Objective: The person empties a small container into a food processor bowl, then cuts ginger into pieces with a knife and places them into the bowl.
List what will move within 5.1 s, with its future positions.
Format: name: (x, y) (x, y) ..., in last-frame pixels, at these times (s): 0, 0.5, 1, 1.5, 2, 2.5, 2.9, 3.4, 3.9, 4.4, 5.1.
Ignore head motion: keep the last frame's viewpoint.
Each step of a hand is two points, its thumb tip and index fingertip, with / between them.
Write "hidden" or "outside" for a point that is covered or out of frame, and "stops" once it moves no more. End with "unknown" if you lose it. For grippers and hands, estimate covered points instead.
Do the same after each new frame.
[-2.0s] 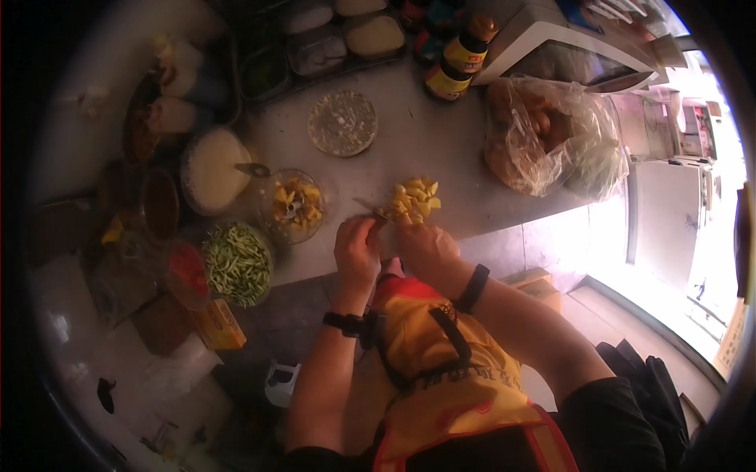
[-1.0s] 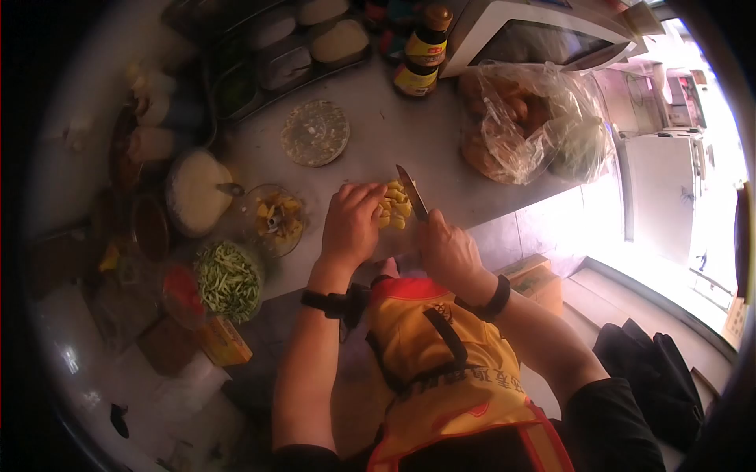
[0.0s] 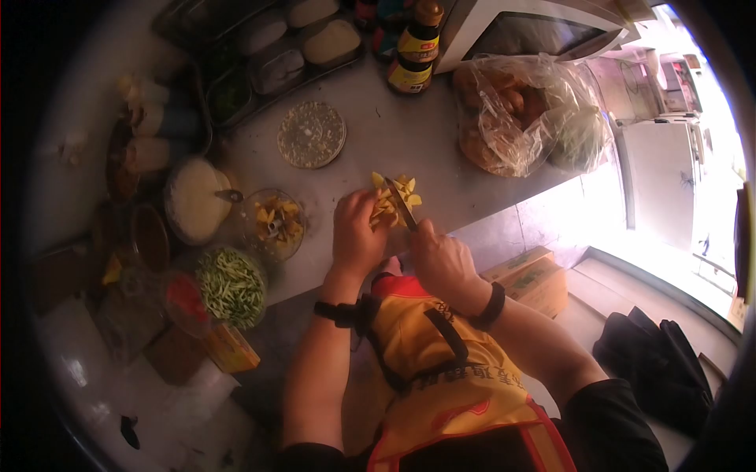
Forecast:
small kitchen knife: (403, 206) (395, 208) (388, 204) (418, 198) (427, 200) (412, 209) (408, 203) (443, 193) (422, 192) (407, 205) (425, 182)
left hand: (389, 216)/(381, 192) (385, 219)/(377, 196) (381, 218)/(376, 199) (373, 187)/(369, 173) (404, 209)/(404, 203) (396, 213)/(395, 204) (400, 208)/(400, 205) (402, 209)/(418, 186) (397, 214)/(392, 188) (389, 208)/(391, 188) (397, 197)/(396, 190)
right hand: (416, 254)/(427, 239) (411, 255)/(416, 243) (397, 250)/(405, 235) (413, 246)/(420, 237) (438, 243)/(445, 233) (427, 247)/(435, 234) (423, 249)/(432, 229) (444, 236)/(451, 226) (435, 234)/(442, 222) (419, 249)/(426, 238) (447, 220)/(451, 210)

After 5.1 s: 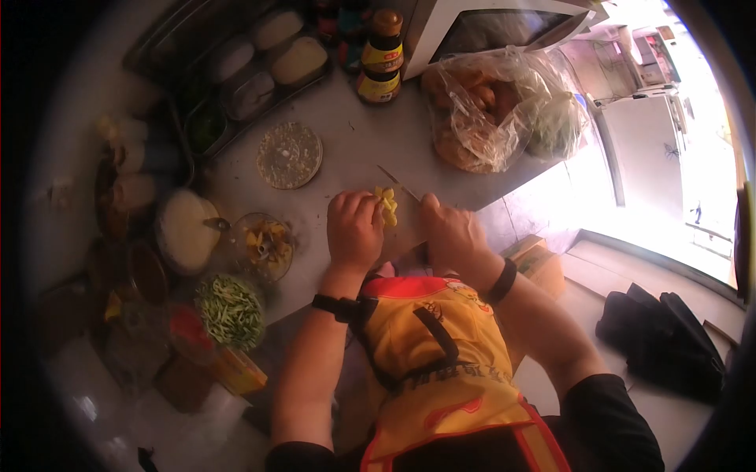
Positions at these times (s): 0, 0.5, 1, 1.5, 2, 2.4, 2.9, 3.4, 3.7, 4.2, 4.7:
small kitchen knife: (404, 189) (382, 193) (401, 204) (384, 218) (350, 222) (351, 222) (372, 204) (361, 209) (359, 212) (418, 200) hidden
pile of yellow ginger pieces: (384, 206) (386, 205) (369, 216) (369, 215) (367, 214) (370, 214) (366, 215) (374, 209) (374, 207) (370, 211) (364, 193)
left hand: (378, 207)/(377, 200) (382, 208)/(381, 197) (359, 243)/(343, 221) (348, 234)/(341, 223) (340, 231)/(335, 224) (339, 231)/(336, 226) (353, 241)/(339, 221) (352, 218)/(344, 209) (353, 220)/(347, 212) (361, 232)/(340, 212) (371, 205)/(364, 194)
right hand: (430, 223)/(433, 213) (415, 213)/(412, 199) (427, 236)/(427, 217) (405, 252)/(408, 236) (386, 262)/(387, 242) (382, 257)/(381, 240) (393, 252)/(395, 235) (394, 256)/(394, 238) (389, 248)/(387, 234) (426, 242)/(425, 228) (396, 261)/(394, 253)

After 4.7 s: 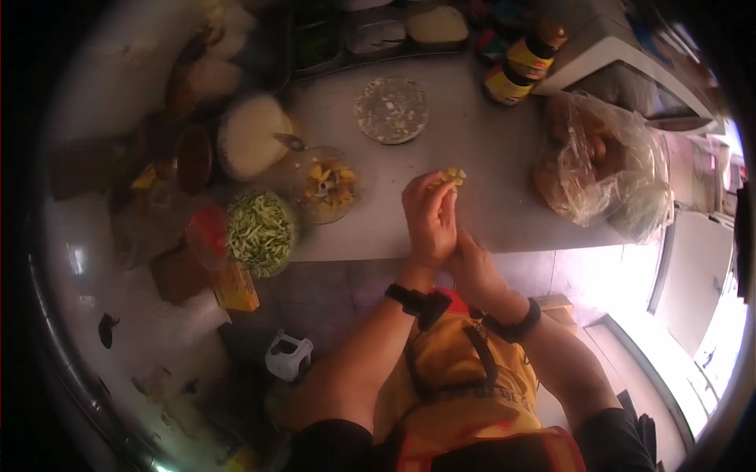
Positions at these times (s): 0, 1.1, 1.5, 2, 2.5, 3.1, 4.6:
small kitchen knife: hidden (407, 196) (466, 190) (451, 209) (392, 217) (332, 202) (385, 251)
pile of yellow ginger pieces: (449, 181) (333, 181) stops
left hand: (452, 196)/(451, 182) (329, 200)/(325, 187) (434, 224)/(415, 192) (434, 212)/(430, 181) (389, 222)/(374, 197) (330, 228)/(326, 197) (328, 326)/(321, 318)
right hand: (449, 260)/(450, 252) (409, 232)/(422, 227) (488, 229)/(488, 208) (462, 247)/(465, 235) (416, 260)/(419, 249) (345, 240)/(356, 232) (413, 276)/(411, 261)

